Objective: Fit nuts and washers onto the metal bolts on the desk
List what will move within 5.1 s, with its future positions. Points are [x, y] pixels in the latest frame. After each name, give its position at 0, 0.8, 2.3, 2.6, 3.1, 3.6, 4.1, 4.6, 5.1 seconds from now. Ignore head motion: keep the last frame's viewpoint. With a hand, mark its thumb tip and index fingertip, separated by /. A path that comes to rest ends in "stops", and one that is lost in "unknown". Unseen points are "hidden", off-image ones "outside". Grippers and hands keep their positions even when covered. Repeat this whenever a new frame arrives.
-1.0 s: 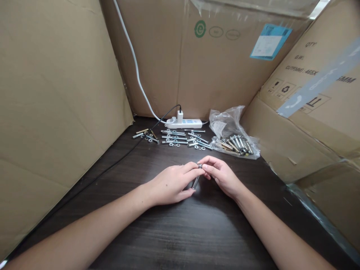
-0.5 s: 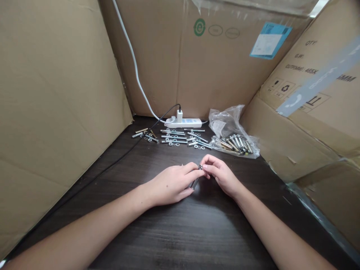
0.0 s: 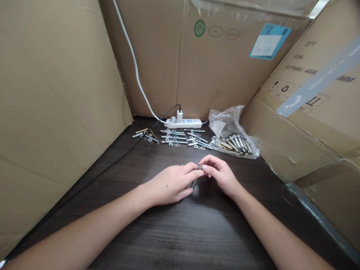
left hand: [192, 190]/[205, 176] [193, 193]/[205, 182] [193, 194]/[205, 182] [194, 194]/[204, 182] [194, 195]/[204, 182] [194, 194]/[206, 181] [193, 193]/[205, 182] stops
right hand: [202, 166]/[201, 167] [202, 169]/[208, 175] [204, 170]/[205, 175] [201, 168]/[209, 179] [200, 168]/[208, 179] [202, 168]/[204, 176] [200, 168]/[206, 178] stops

